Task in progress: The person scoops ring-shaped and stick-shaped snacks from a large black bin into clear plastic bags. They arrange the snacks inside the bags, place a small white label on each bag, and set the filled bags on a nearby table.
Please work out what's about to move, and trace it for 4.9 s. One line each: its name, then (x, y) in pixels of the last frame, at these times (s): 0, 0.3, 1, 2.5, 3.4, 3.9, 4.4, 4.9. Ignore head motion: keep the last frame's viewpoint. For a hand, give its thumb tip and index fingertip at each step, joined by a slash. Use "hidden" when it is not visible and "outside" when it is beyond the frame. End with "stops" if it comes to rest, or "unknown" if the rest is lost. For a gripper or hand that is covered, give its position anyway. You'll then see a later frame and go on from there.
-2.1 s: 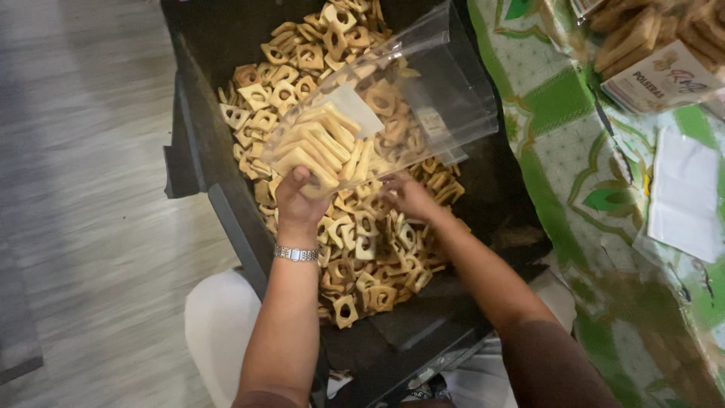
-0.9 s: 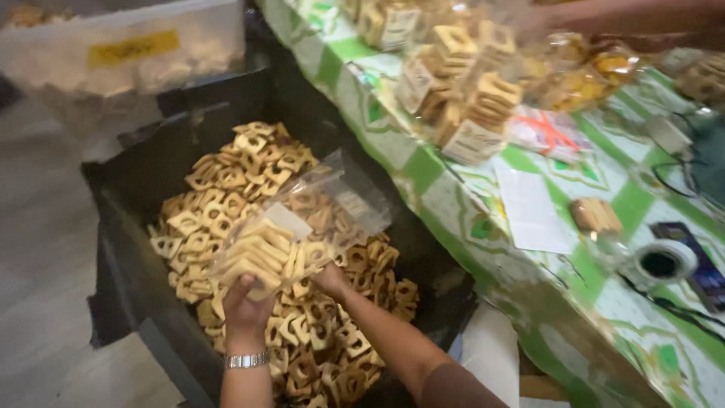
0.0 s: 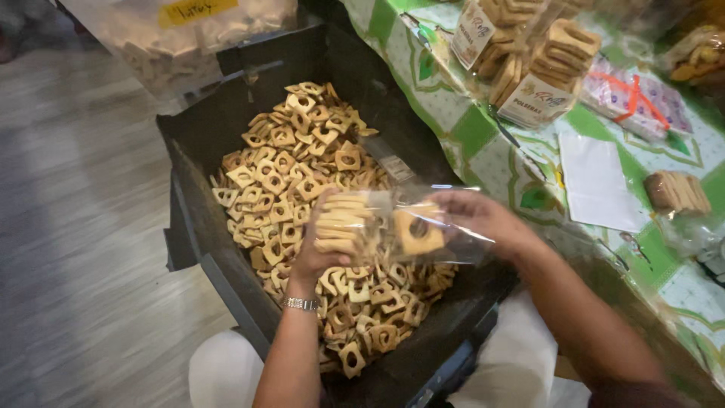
clear labeled bag filled with biscuits: (379, 227) (392, 231) (402, 242) (405, 248) (380, 224) (333, 223) (289, 211) (290, 190)
square biscuit with a round hole: (419, 228) (407, 226) (395, 236) (374, 243) (343, 226) hidden hidden hidden
left hand: (344, 263)/(334, 196) (374, 274)/(356, 190) (383, 274)/(367, 192) (365, 224)/(375, 205) (326, 216)/(356, 197) (286, 211)/(318, 199) (272, 215)/(300, 197) (272, 213)/(299, 193)
right hand: (441, 220)/(429, 200) (427, 222)/(411, 212) (420, 250)/(415, 227) (398, 270)/(398, 261) (452, 253)/(427, 217) (407, 213)/(409, 206) (380, 212)/(380, 197) (391, 225)/(390, 223)

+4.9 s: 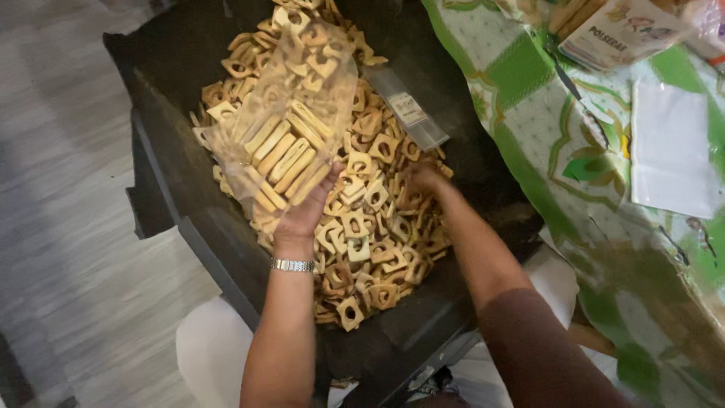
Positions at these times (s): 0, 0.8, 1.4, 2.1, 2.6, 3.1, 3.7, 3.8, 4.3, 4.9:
clear labeled bag filled with biscuits: (283, 142) (281, 134) (288, 137) (290, 135) (277, 131) (271, 130) (274, 129) (272, 129) (270, 130) (244, 140)
small stack of square ring biscuits: hidden hidden (374, 193) (374, 185) hidden hidden hidden hidden hidden (351, 143)
left hand: (262, 173)/(295, 145) (259, 172)/(286, 141) (227, 182)/(271, 134) (228, 184)/(275, 132) (222, 186)/(263, 134) (214, 182)/(256, 130) (219, 185)/(259, 131) (218, 184)/(259, 129) (218, 188)/(257, 134) (216, 191)/(251, 142)
right hand: (401, 175)/(399, 173) (392, 170)/(390, 168) (375, 193)/(371, 189) (363, 191)/(377, 178) (346, 199)/(351, 175) (371, 186)/(377, 193) (359, 178)/(363, 159) (362, 178)/(360, 163) (346, 194)/(360, 165) (347, 166)/(346, 133)

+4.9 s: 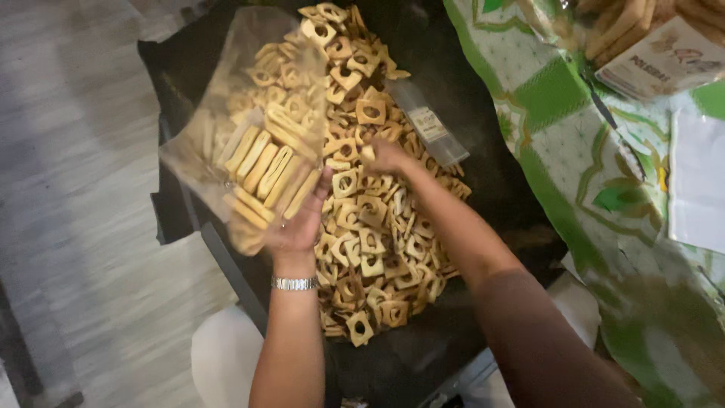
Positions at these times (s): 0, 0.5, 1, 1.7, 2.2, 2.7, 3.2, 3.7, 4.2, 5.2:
clear labeled bag filled with biscuits: (263, 147) (261, 130) (241, 134) (289, 137) (339, 131) (349, 161) (361, 194) (361, 197) (362, 181) (336, 150)
small stack of square ring biscuits: (368, 152) (371, 120) (380, 209) (415, 140) (460, 49) (421, 139) (380, 208) (376, 211) (370, 184) (337, 160)
left hand: (233, 198)/(269, 150) (236, 189)/(282, 141) (228, 199)/(258, 141) (247, 186)/(294, 145) (273, 168)/(321, 132) (289, 176)/(331, 143) (310, 196)/(348, 172) (308, 193)/(356, 167) (296, 194)/(356, 164) (269, 185)/(329, 151)
right hand: (363, 175)/(364, 142) (364, 136)/(373, 105) (396, 233)/(375, 215) (353, 216)/(346, 190) (443, 91)/(461, 24) (441, 175)/(392, 108) (393, 221)/(344, 185) (371, 242)/(345, 178) (403, 192)/(364, 158) (397, 195)/(403, 192)

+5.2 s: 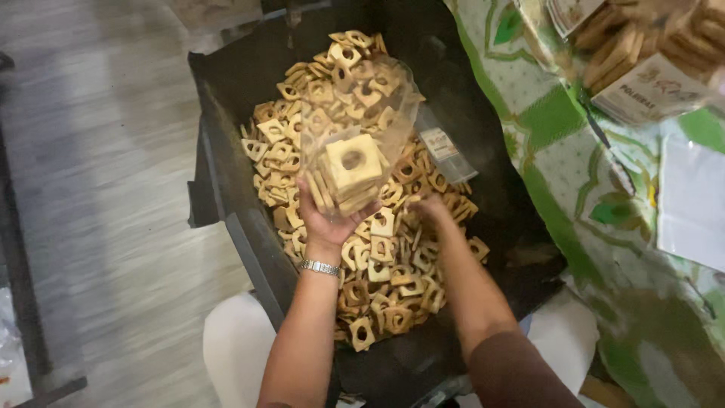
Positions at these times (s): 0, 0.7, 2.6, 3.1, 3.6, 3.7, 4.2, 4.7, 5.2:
clear labeled bag filled with biscuits: (353, 153) (359, 158) hidden hidden outside stops
left hand: (294, 179)/(347, 154) (307, 175)/(353, 157) (351, 160)/(375, 160) (348, 160)/(373, 156) (343, 163)/(369, 155) (340, 165)/(365, 158) (334, 171)/(357, 165) (328, 171)/(351, 166) (317, 178)/(329, 174)
right hand: (405, 204)/(411, 202) (409, 110)/(398, 94) unknown

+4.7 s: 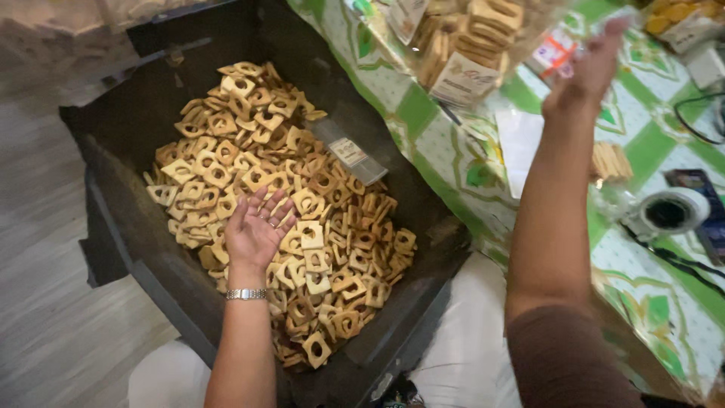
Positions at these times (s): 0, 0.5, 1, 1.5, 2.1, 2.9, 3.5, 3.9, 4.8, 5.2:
empty clear plastic bag with white label: hidden hidden (351, 158) (313, 238) (314, 241) (315, 245) (314, 243) (323, 246) (289, 199) (313, 192)
left hand: (240, 198)/(265, 190) (233, 208)/(245, 202) (240, 205)/(253, 199) (298, 206)/(283, 194) (252, 208)/(271, 230) (283, 204)/(292, 226) (307, 226)/(312, 225) (308, 226)/(304, 223) (267, 215)/(261, 189) (341, 238)/(356, 212)
right hand: (630, 22)/(605, 22) (337, 175)/(350, 172) (365, 173)/(367, 172) (342, 276)/(340, 269) (276, 227)/(281, 230) (316, 190)/(326, 210) (318, 203)/(331, 216) (309, 202)/(324, 211) (329, 196)/(322, 186) (318, 191)/(302, 188)

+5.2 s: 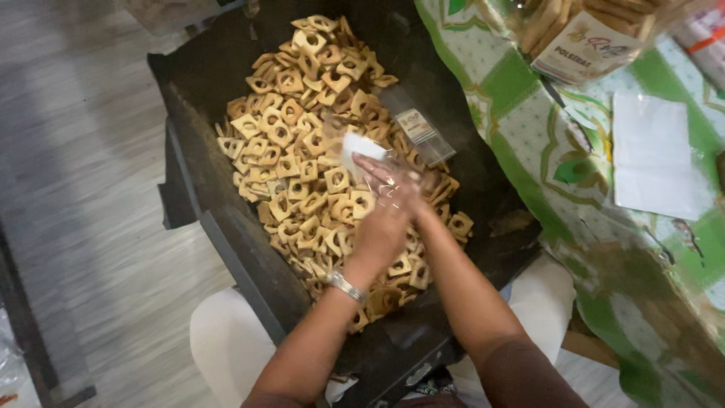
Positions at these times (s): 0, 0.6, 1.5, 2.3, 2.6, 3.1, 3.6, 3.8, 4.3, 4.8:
empty clear plastic bag with white label: (372, 162) (388, 198) (385, 213) (389, 211) (401, 236) (409, 216) (393, 203) (378, 222) (362, 225) (354, 235)
left hand: (396, 214)/(416, 188) (376, 194)/(383, 169) (393, 199)/(345, 159) (389, 198)/(346, 160) (380, 175)/(336, 138) (361, 162)/(311, 129) (306, 172)/(297, 165) (291, 171)/(304, 164) (297, 174)/(307, 173) (304, 176)/(314, 177)
right hand: (377, 162)/(360, 156) (358, 176)/(357, 148) (345, 181)/(344, 155) (352, 179)/(349, 155) (363, 197)/(361, 171) (374, 182)/(371, 156) (359, 176)/(350, 154) (339, 197)/(330, 171) (329, 213)/(312, 198) (318, 234)/(306, 227)

